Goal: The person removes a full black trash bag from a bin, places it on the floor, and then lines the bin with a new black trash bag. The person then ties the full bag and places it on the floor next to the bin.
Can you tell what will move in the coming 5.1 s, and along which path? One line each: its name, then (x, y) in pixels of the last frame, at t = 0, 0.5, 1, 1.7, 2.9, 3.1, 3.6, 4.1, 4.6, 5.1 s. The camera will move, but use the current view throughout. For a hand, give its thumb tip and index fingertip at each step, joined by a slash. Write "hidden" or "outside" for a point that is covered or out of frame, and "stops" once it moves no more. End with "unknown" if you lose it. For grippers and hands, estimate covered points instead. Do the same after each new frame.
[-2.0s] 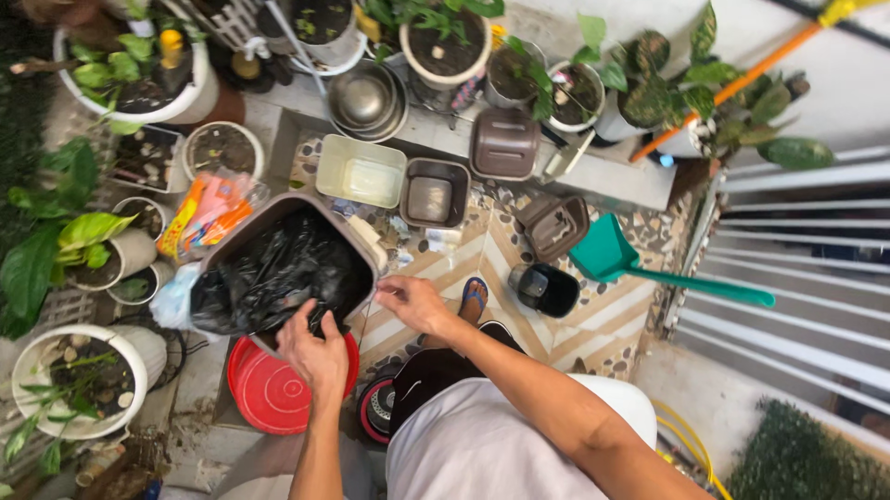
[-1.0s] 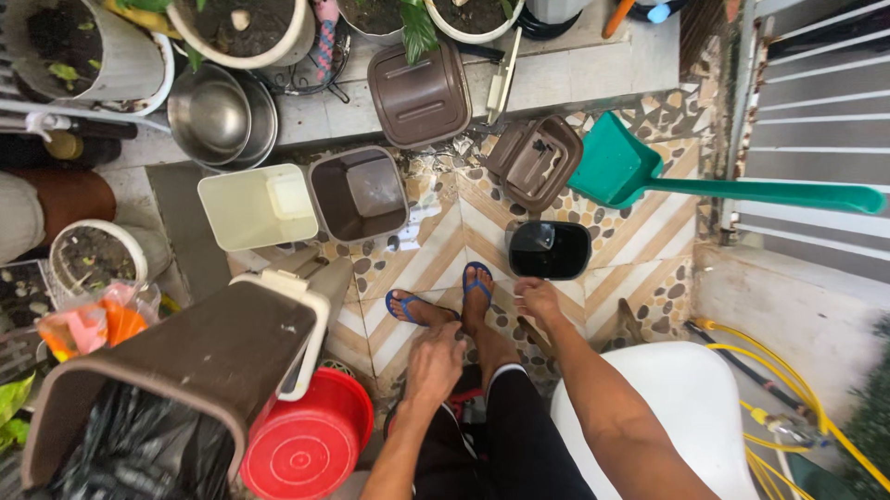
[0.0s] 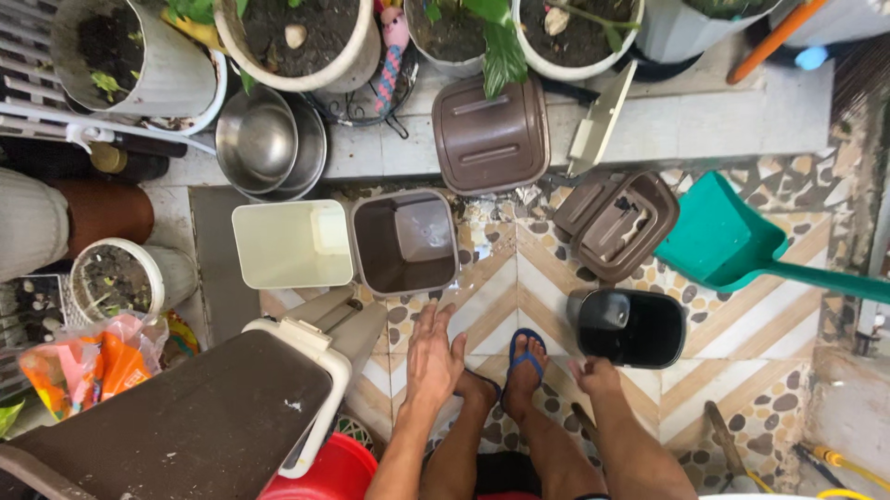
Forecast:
small black bin: (627, 326) (531, 297) (499, 231) (482, 248) (482, 248) (482, 248) (482, 248) hidden hidden hidden
large brown trash bin: (167, 424) (167, 424) (167, 424) (167, 424) (167, 424) (217, 395) (213, 413) outside outside outside
full black trash bag: outside outside outside outside outside outside outside outside (117, 488) (105, 491)
left hand: (462, 336)/(451, 304) (451, 340)/(439, 311) (438, 346)/(426, 321) (380, 447)/(364, 399) outside outside outside outside outside outside
right hand: (592, 344)/(587, 343) (548, 333)/(553, 337) (518, 270)/(528, 262) (480, 334)/(483, 328) outside outside outside outside outside outside

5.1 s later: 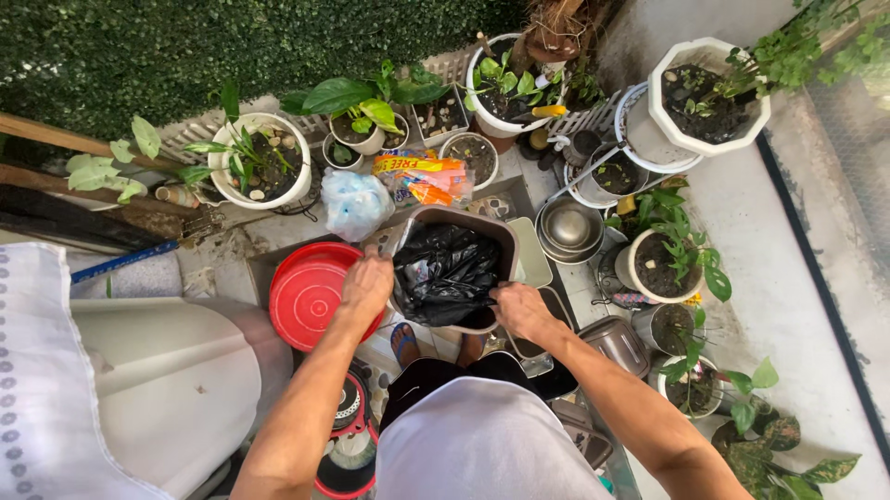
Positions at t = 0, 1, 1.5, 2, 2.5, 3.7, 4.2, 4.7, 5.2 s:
left hand: (380, 267)/(381, 263) (399, 242)/(411, 247) (438, 263)/(446, 273) (458, 275)/(447, 278) (458, 280)/(440, 260) (437, 293)/(422, 261) (454, 290)/(449, 282) (430, 287)/(430, 275) (413, 301)/(406, 288)
right hand: (497, 310)/(494, 298) (453, 329)/(433, 319) (447, 293)/(442, 282) (461, 281)/(445, 261) (481, 284)/(462, 272) (458, 286)/(462, 279) (459, 282)/(463, 281) (461, 281)/(467, 263) (490, 275)/(485, 268)

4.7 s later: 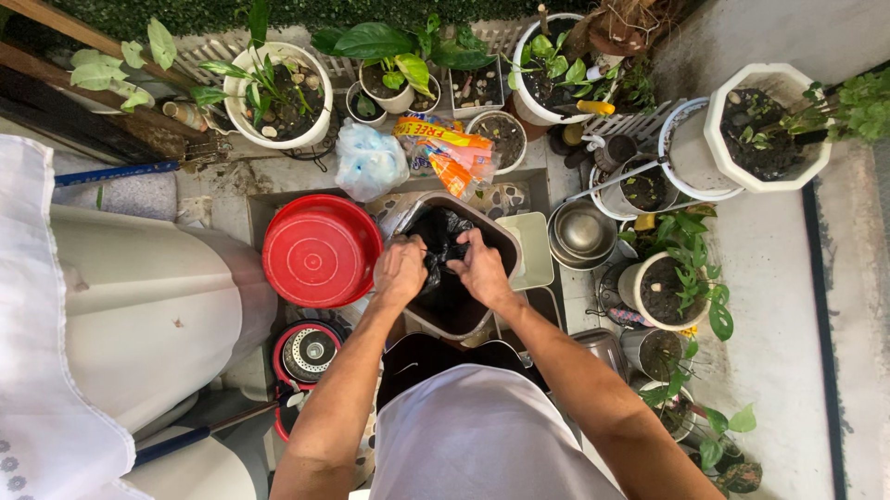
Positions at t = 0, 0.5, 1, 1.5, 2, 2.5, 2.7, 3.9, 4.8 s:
large brown trash bin: (451, 265) (451, 265) (451, 265) (451, 265) (451, 265) (451, 265) (451, 265) (429, 255) (432, 260)
left hand: (419, 264)/(422, 251) (398, 274)/(394, 258) (404, 266)/(404, 256) (414, 266)/(407, 259) (400, 264)/(393, 260) (401, 269)/(394, 262) (402, 263)/(396, 259) (390, 270)/(386, 266) (385, 257)/(378, 224)
right hand: (451, 264)/(462, 248) (483, 265)/(479, 257) (478, 269)/(475, 256) (473, 280)/(473, 264) (481, 262)/(482, 260) (491, 262)/(490, 260) (487, 263)/(488, 259) (473, 270)/(472, 266) (476, 303)/(506, 283)

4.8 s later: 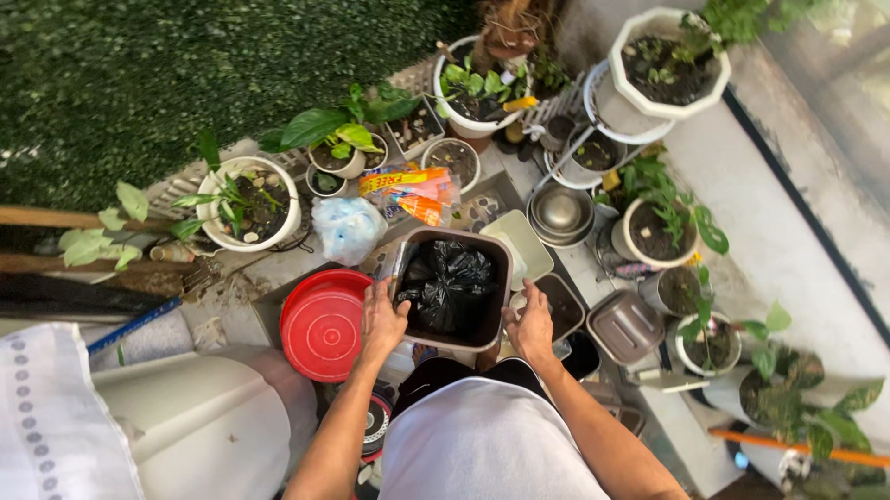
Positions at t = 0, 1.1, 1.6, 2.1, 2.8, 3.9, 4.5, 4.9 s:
large brown trash bin: (449, 289) (447, 309) (451, 305) (484, 325) (597, 414) (654, 492) (609, 434) (547, 371)
full black trash bag: (448, 285) (450, 305) (458, 302) (490, 323) (603, 403) (665, 474) (616, 417) (547, 352)
left hand: (407, 303)/(390, 276) (404, 289)/(397, 270) (414, 287)/(407, 274) (444, 295)/(436, 287) (566, 377)/(554, 367) (639, 454)/(623, 430) (583, 400)/(567, 378) (513, 341)/(500, 331)
right hand: (504, 312)/(523, 283) (477, 363)/(491, 354) (490, 335)/(508, 331) (532, 354)/(538, 352) (637, 454)/(638, 452) outside (649, 474)/(647, 470) (589, 401)/(589, 399)

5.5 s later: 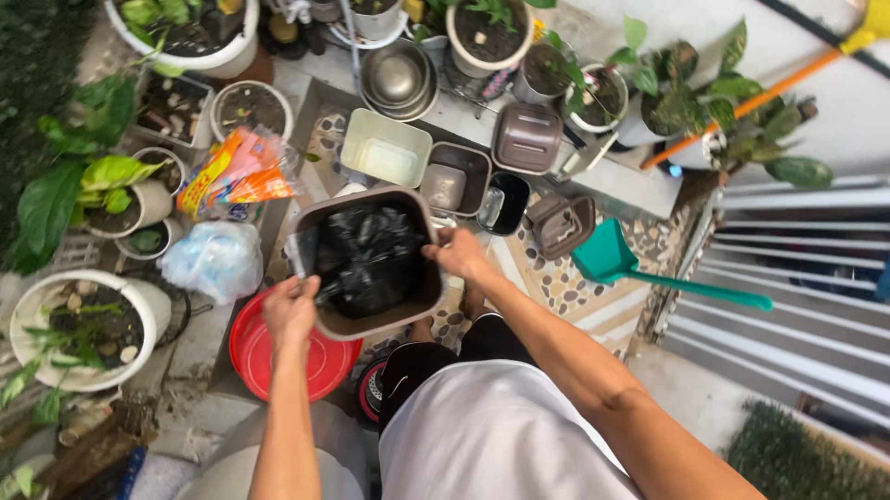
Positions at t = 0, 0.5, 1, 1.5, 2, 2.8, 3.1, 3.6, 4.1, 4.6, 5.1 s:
large brown trash bin: (369, 262) (338, 266) (341, 266) (342, 268) (351, 277) (369, 275) (366, 271) (361, 268) (350, 272) (350, 287) (358, 287)
full black trash bag: (370, 258) (344, 259) (347, 258) (358, 263) (358, 263) (358, 263) (358, 263) (358, 263) (358, 263) (358, 263) (357, 279)
left hand: (315, 281)/(303, 277) (280, 280)/(267, 279) (280, 286)/(259, 277) (280, 278)/(256, 263) (310, 269)/(290, 254) (320, 292)/(300, 279) (317, 301)/(298, 289) (311, 305)/(290, 295) (304, 322)/(282, 313) (329, 336)/(305, 334) (364, 340)/(311, 351)
right hand: (426, 250)/(433, 239) (400, 260)/(407, 250) (413, 263)/(417, 244) (454, 267)/(455, 259) (500, 282)/(499, 278) (481, 262)/(487, 223) (467, 258)/(468, 214) (456, 262)/(452, 238) (426, 265)/(418, 246) (395, 275)/(380, 249) (377, 306)/(323, 273)

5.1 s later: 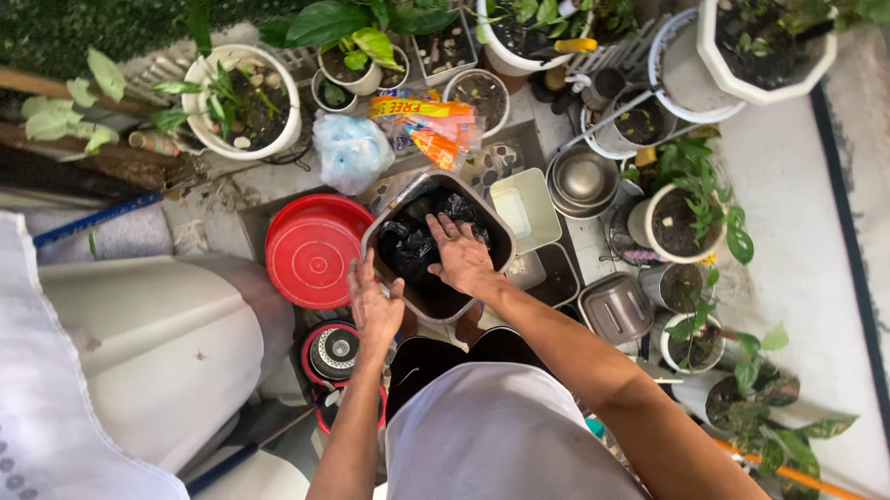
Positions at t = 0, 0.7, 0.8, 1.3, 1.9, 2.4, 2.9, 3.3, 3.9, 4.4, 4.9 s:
large brown trash bin: (438, 247) (437, 249) (437, 250) (435, 250) (443, 253) (451, 249) (434, 250) (434, 267) (435, 251) (429, 255) (382, 249)
full black trash bag: (428, 243) (432, 244) (433, 244) (429, 246) (433, 249) (437, 246) (424, 251) (444, 243) (597, 101) (690, 86) (580, 189)
left hand: (400, 281)/(366, 248) (407, 305)/(357, 271) (407, 307)/(358, 271) (407, 304)/(357, 270) (409, 304)/(363, 269) (418, 298)/(407, 291) (414, 298)/(403, 298) (409, 299)/(398, 298) (412, 296)/(398, 298) (399, 298)/(385, 297) (348, 296)/(334, 296)
right hand: (434, 271)/(432, 214) (439, 253)/(423, 243) (437, 252)/(423, 244) (442, 254)/(423, 247) (453, 257)/(430, 247) (460, 259)/(439, 248) (459, 257)/(431, 238) (488, 221)/(466, 206) (678, 65)/(695, 57) (749, 52)/(763, 38) (625, 160)/(626, 140)

